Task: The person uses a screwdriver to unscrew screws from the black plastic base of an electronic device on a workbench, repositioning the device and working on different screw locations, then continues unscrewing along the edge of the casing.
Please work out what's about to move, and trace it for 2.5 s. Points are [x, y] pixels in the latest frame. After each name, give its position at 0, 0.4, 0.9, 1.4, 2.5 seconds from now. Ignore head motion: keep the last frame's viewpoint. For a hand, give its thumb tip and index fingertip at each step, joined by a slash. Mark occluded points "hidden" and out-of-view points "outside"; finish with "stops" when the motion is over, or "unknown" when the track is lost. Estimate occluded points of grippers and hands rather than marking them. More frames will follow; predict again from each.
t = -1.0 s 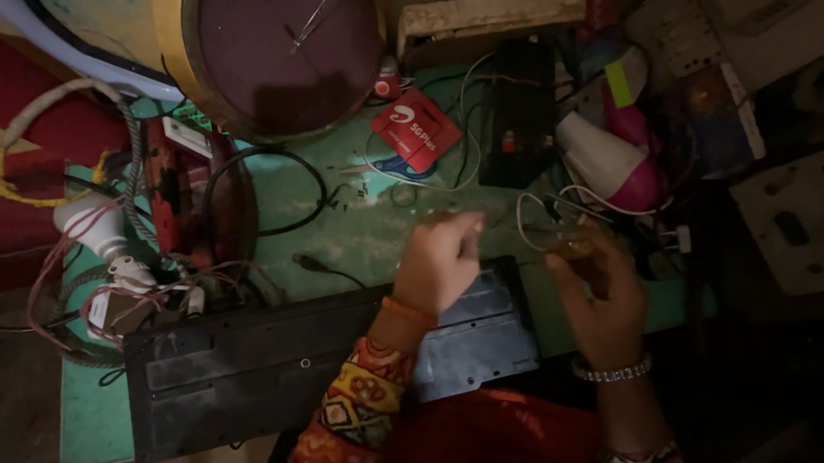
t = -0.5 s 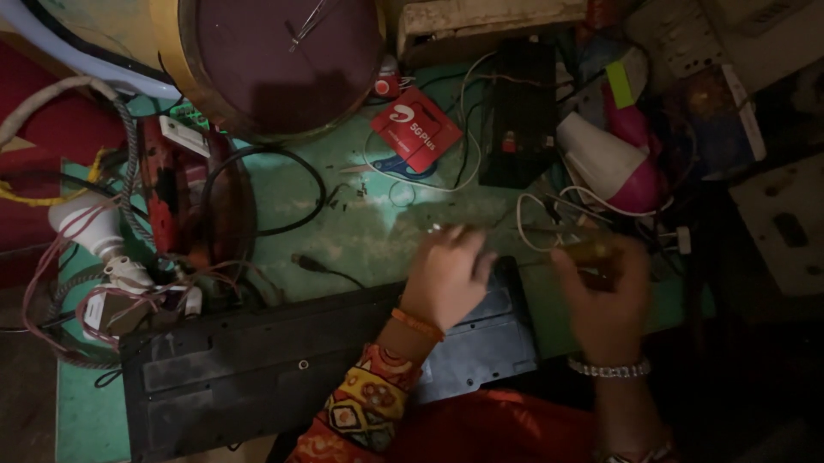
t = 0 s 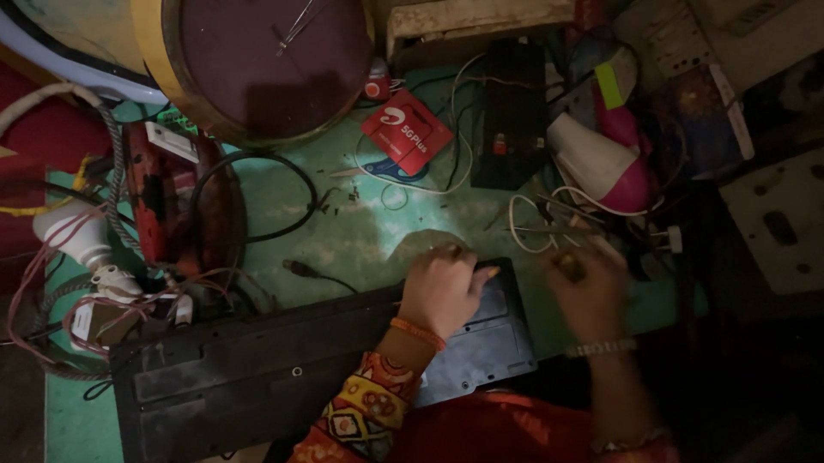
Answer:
screwdriver with yellowish handle: [568, 265] [549, 244] [557, 264] [543, 262] [527, 272]
right hand: [552, 262]/[559, 256] [530, 242]/[535, 232] [533, 262]/[532, 258] [517, 266]/[519, 265] [509, 271]/[518, 264]

